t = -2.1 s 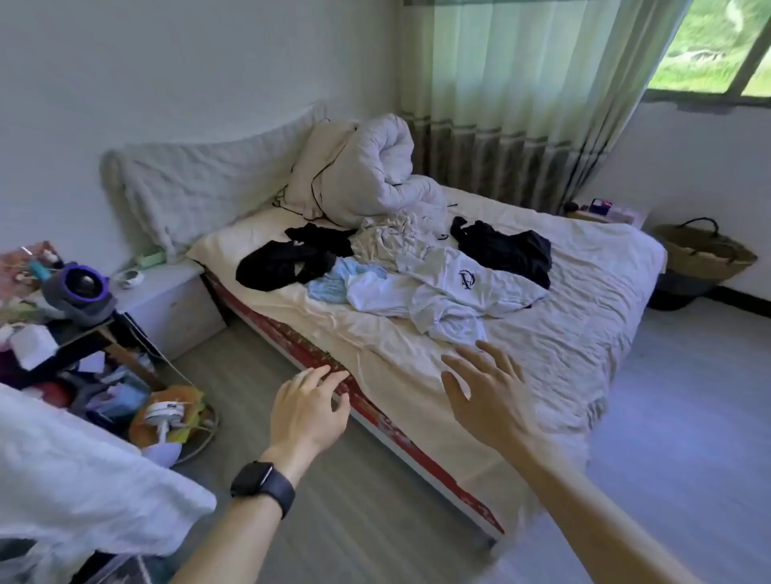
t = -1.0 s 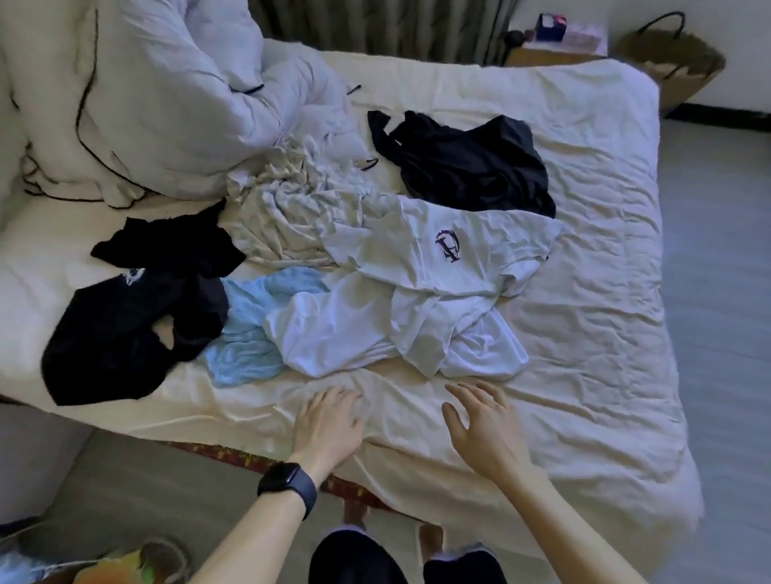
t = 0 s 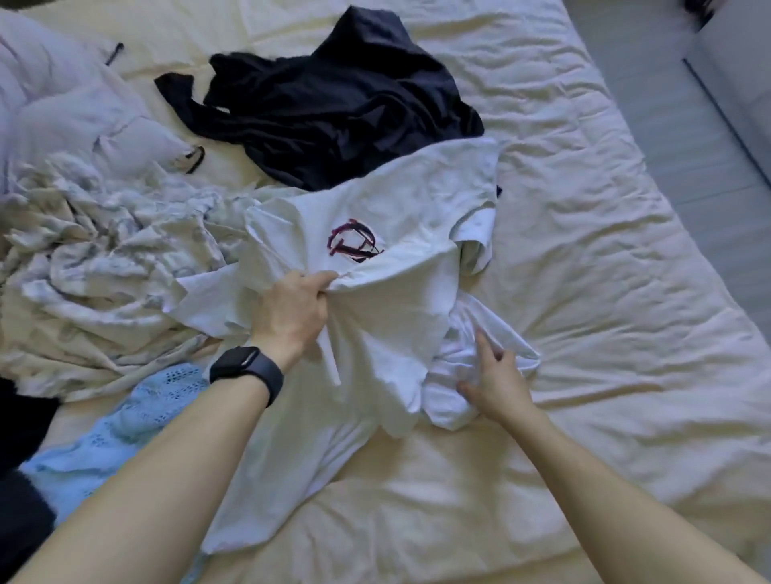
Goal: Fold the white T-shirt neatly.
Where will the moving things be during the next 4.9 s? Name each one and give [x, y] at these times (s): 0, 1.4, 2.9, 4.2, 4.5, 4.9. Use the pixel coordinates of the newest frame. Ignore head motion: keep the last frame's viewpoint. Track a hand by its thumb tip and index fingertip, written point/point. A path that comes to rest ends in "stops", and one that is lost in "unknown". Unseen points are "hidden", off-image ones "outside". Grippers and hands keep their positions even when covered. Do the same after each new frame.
white ACHOCK T-shirt: [373, 277] hidden hidden hidden [153, 529] hidden
white garment with pink print: [301, 446] outside stops

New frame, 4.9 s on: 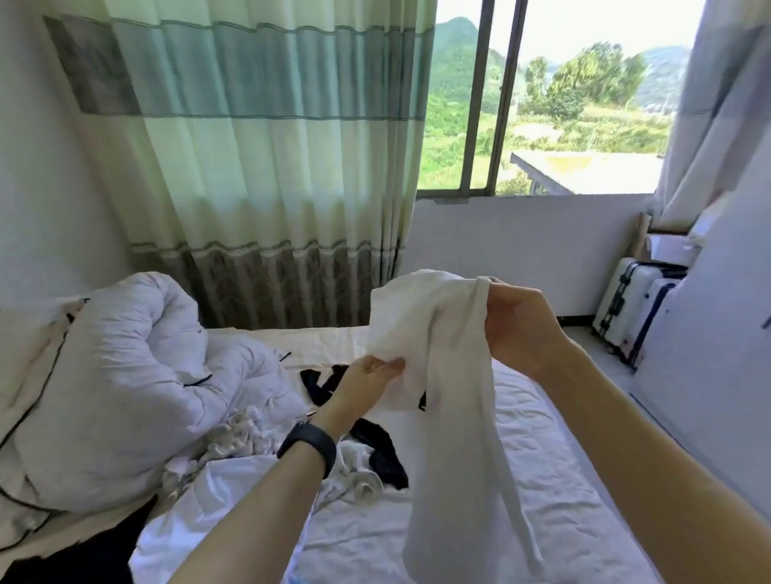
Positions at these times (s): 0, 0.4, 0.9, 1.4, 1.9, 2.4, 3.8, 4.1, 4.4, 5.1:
white ACHOCK T-shirt: [452, 421] [443, 481] [390, 503] [404, 472] [419, 461] [418, 466] outside outside outside outside
left hand: [406, 362]/[399, 365] [474, 322]/[477, 331] [425, 339]/[415, 334] [379, 423]/[372, 382] [415, 389]/[417, 350] [451, 302]/[441, 293] [330, 549]/[319, 560] [348, 582]/outside outside outside
right hand: [473, 295]/[483, 297] [481, 368]/[501, 323] [434, 364]/[443, 365] [439, 337]/[443, 336] [496, 345]/[499, 331] [424, 406]/[459, 377] [575, 418]/[599, 430] [725, 562]/[703, 542] outside outside

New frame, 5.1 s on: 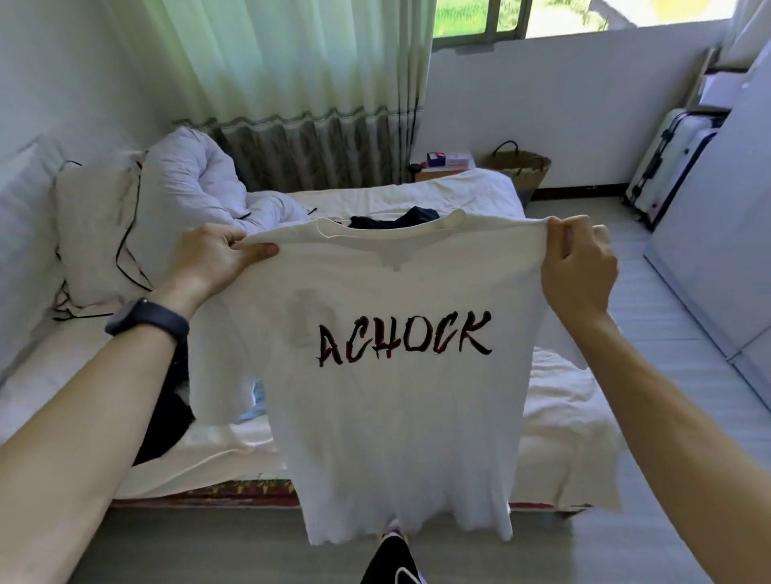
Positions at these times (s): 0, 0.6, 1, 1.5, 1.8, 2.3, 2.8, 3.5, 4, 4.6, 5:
white ACHOCK T-shirt: [398, 379] [398, 313] [406, 325] [404, 330] [409, 345] [412, 353] [415, 360] [413, 371] [413, 374] [412, 370] [415, 384]
left hand: [279, 244]/[227, 262] [336, 238]/[330, 249] [356, 286]/[355, 293] [349, 273]/[349, 271] [381, 337]/[385, 323] [359, 443]/[337, 446] [347, 434]/[344, 440] [328, 469]/[321, 484] [321, 460]/[326, 467] [299, 464]/[297, 470] [312, 497]/[301, 498]
right hand: [558, 221]/[559, 238] [484, 247]/[485, 255] [468, 286]/[466, 290] [450, 281]/[456, 271] [440, 342]/[450, 330] [484, 425]/[494, 435] [520, 441]/[521, 446] [501, 463]/[501, 479] [512, 458]/[504, 463] [533, 462]/[530, 462] [528, 490]/[527, 495]

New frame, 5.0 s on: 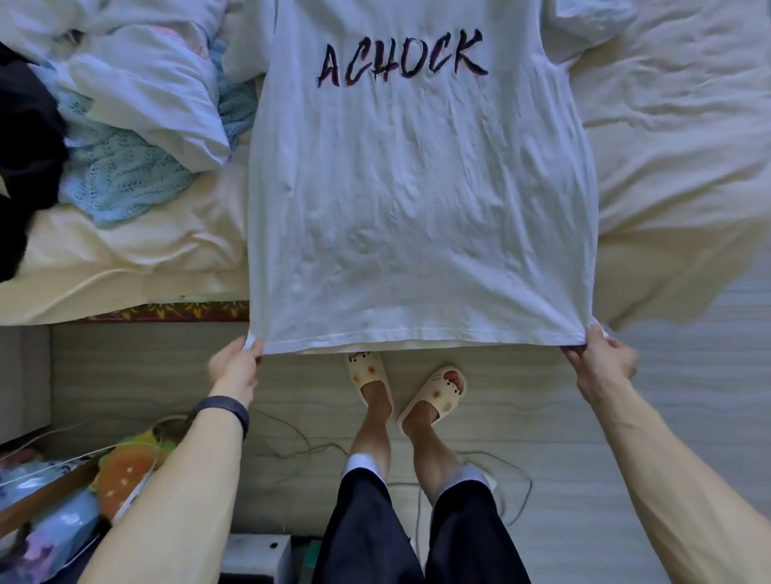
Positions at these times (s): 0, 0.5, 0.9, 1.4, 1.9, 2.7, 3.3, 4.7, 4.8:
white ACHOCK T-shirt: [419, 150] [418, 161] [418, 155] [410, 162] [410, 162] [455, 131] [480, 109] [426, 131] [402, 164]
left hand: [262, 339]/[249, 335] [247, 342]/[240, 334] [276, 340]/[256, 335] [436, 188]/[420, 144] [456, 146]/[445, 135] outside outside outside [379, 53]/[398, 64]
right hand: [590, 325]/[583, 327] [582, 319]/[581, 329] [579, 335]/[586, 339] [486, 187]/[503, 156] [528, 103]/[547, 103] outside [697, 3]/[678, 34] [539, 80]/[538, 64] [487, 135]/[479, 124]

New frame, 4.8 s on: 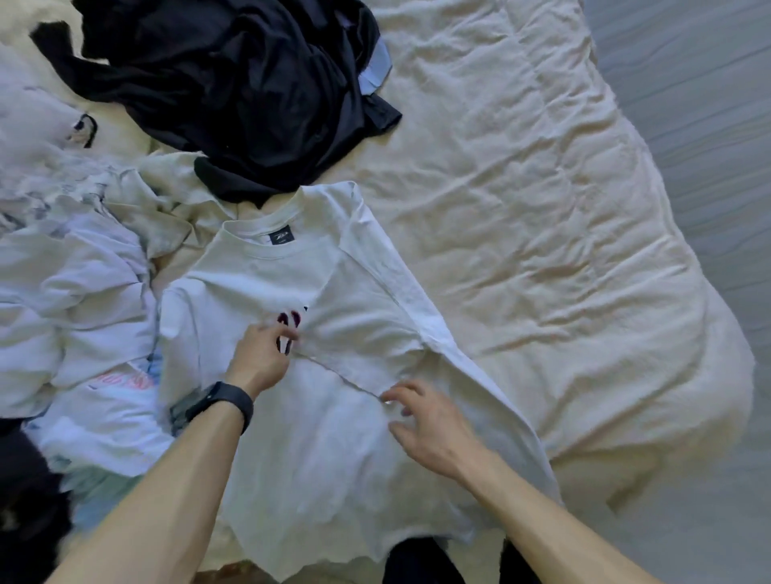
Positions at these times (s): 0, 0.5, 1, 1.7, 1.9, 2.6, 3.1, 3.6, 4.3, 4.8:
white ACHOCK T-shirt: [343, 391] [343, 391] [354, 377] [350, 369] [353, 368] [349, 375] [362, 365] [330, 377] stops
left hand: [276, 355]/[300, 342] [364, 243]/[353, 253] [402, 219]/[394, 232] [414, 196]/[393, 188] [412, 228]/[388, 234] [381, 239]/[365, 236] [408, 188]/[399, 196] [437, 314]/[393, 276] [398, 304]/[364, 273] [321, 403]/[304, 369]
right hand: [393, 419]/[386, 398] [409, 329]/[407, 336] [460, 308]/[458, 312] [464, 300]/[456, 300] [471, 299]/[462, 297] [432, 318]/[439, 351] [451, 313]/[453, 330] [387, 267]/[387, 230] [454, 335]/[440, 288] [376, 360]/[387, 322]

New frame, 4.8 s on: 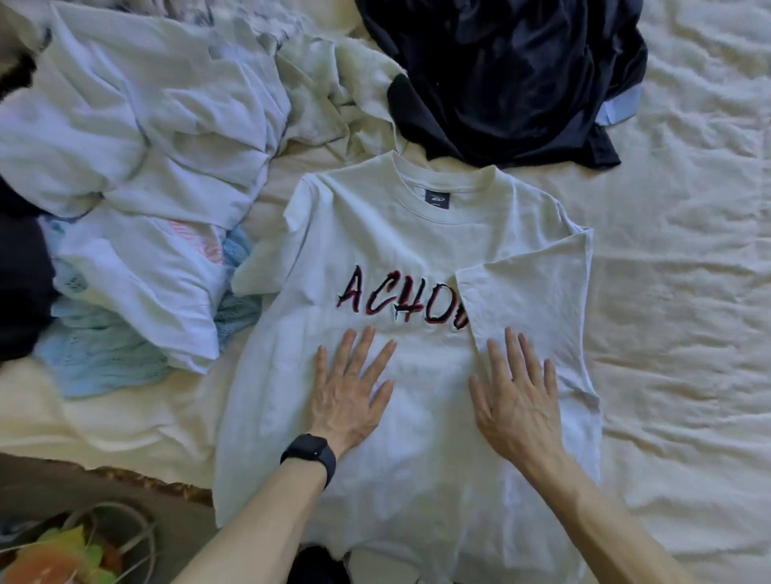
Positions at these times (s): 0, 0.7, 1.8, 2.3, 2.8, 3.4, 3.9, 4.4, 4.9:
white ACHOCK T-shirt: [422, 373] [320, 353] [329, 356] [377, 360] [356, 353] [374, 336] [391, 348] [408, 354] [391, 358]
left hand: [386, 381]/[384, 338] [247, 264]/[232, 263] [270, 302]/[284, 282] [256, 324]/[269, 286] [251, 313]/[255, 310] [273, 272]/[266, 238] [286, 177]/[286, 174] [290, 306]/[289, 265] [251, 341]/[246, 347]
right hand: [477, 373]/[496, 341] [278, 250]/[302, 238] [357, 205]/[328, 199] [319, 209]/[355, 207] [285, 184]/[289, 192] [305, 274]/[329, 244] [338, 302]/[335, 321] [330, 315]/[352, 311] [316, 319]/[335, 281]

